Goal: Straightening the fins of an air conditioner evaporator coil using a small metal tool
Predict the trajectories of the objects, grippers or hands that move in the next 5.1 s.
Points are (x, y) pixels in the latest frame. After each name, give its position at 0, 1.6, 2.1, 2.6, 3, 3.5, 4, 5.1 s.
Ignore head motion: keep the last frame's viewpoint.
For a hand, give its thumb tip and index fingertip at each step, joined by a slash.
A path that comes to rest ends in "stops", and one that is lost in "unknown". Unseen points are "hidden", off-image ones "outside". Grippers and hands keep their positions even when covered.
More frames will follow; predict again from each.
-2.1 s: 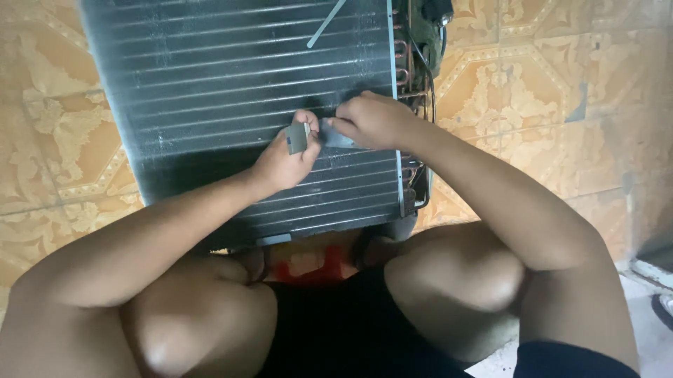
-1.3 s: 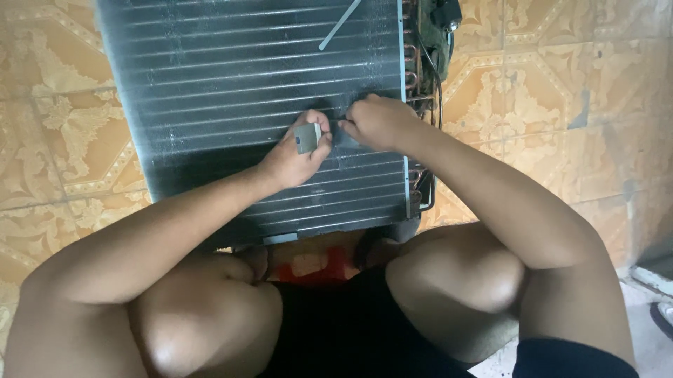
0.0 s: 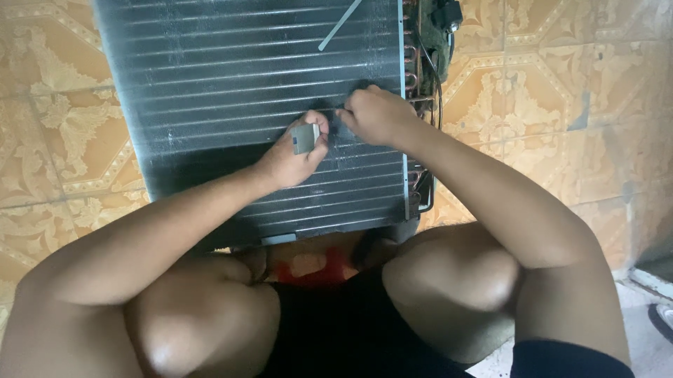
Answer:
gray metal fin comb: (304, 139) (313, 151) stops
light blue-gray flat fin tool: (346, 127) (366, 130) (362, 113) (369, 104) (354, 109) (369, 121) (369, 126) (354, 123)
right hand: (346, 113)/(358, 128) (367, 114)/(376, 127) (362, 94)/(370, 110) (371, 92)/(381, 100) (365, 116)/(377, 116) (365, 123)/(376, 120) (370, 118)/(386, 124) (356, 114)/(371, 120)

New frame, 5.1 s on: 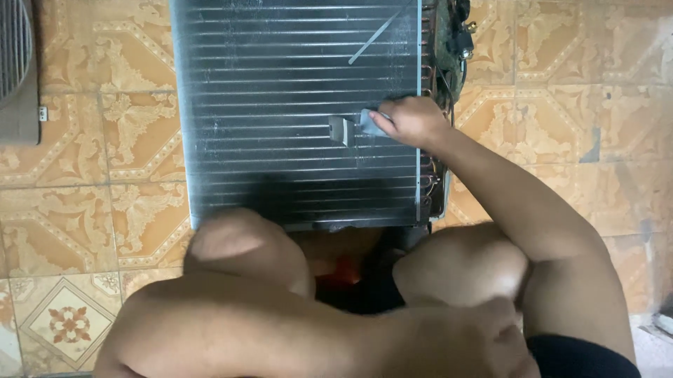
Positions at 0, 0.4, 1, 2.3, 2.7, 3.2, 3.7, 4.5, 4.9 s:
gray metal fin comb: (341, 130) hidden hidden (323, 151) (329, 158) (331, 162) (332, 162) (323, 176) (323, 176)
light blue-gray flat fin tool: (373, 123) (380, 126) (391, 130) (372, 145) (369, 148) stops
left hand: (494, 358)/(496, 350) (375, 136)/(372, 121) (334, 126)/(327, 137) (329, 153)/(326, 140) (325, 161)/(331, 145) (330, 165)/(335, 147) (335, 164)/(335, 151) (336, 166)/(334, 164) (336, 167)/(333, 171)
right hand: (376, 114)/(389, 122) (380, 118)/(389, 123) (384, 119)/(398, 125) (371, 147)/(380, 142) (367, 143)/(381, 147) stops

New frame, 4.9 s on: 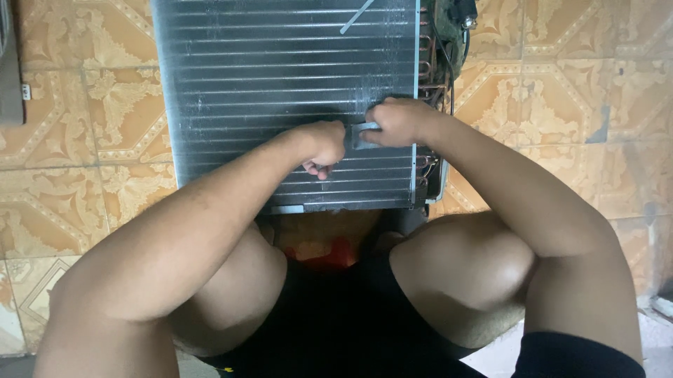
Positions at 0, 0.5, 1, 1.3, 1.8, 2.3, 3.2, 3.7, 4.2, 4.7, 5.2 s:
light blue-gray flat fin tool: (366, 134) (365, 135) (364, 137) (362, 137) (363, 140) (358, 140) (360, 138) (363, 132) (360, 137) (364, 121) (362, 131)
left hand: (332, 155)/(330, 158) (334, 156)/(331, 161) (338, 155)/(335, 165) (341, 150)/(335, 155) (341, 152)/(337, 151) (338, 153)/(338, 145) (344, 147)/(339, 144) (340, 148)/(337, 143) stops
right hand: (365, 128)/(376, 134) (364, 128)/(378, 135) (363, 132)/(377, 136) (361, 135)/(376, 144) (360, 131)/(375, 144) (359, 133)/(374, 148) (357, 127)/(362, 136) (362, 125)/(372, 136) (360, 132)/(369, 145) (363, 114)/(375, 125) (360, 122)/(371, 136)

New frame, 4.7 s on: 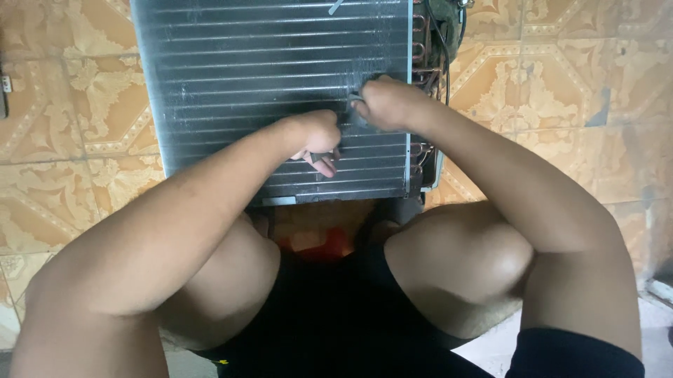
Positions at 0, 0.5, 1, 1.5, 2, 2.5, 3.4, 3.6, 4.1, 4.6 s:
gray metal fin comb: (321, 155) (319, 154) (318, 148) (316, 148) (316, 148) (318, 150) (317, 144) stops
light blue-gray flat fin tool: (360, 112) (357, 123) (356, 125) (354, 124) stops
left hand: (334, 141)/(331, 138) (333, 138)/(330, 139) (330, 133)/(331, 133) (327, 134)/(328, 131) (328, 134)/(330, 133) (332, 133)/(334, 132) (329, 126)/(330, 121) (330, 126)/(329, 124) (332, 123)/(329, 120) (332, 124)/(328, 115)
right hand: (358, 105)/(371, 116) (355, 113)/(367, 128) (356, 117)/(367, 130) (355, 115)/(367, 130) (354, 112)/(367, 127) (352, 117)/(362, 131) (354, 109)/(368, 121) (355, 108)/(370, 122) (354, 106)/(369, 121) (355, 113)/(362, 124)

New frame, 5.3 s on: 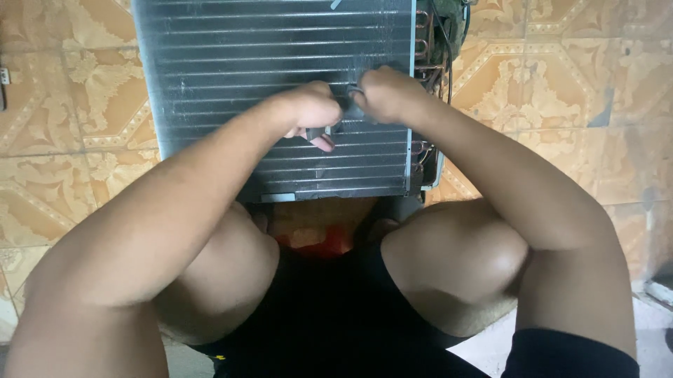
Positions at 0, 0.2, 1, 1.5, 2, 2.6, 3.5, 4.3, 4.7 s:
left hand: (330, 120)/(334, 121) (332, 120)/(337, 124) (325, 115)/(337, 123) (334, 116)/(344, 110) (346, 105)/(339, 96) (330, 107)/(337, 90) (324, 110)/(335, 104) (324, 110)/(336, 110) (325, 113)/(339, 111)

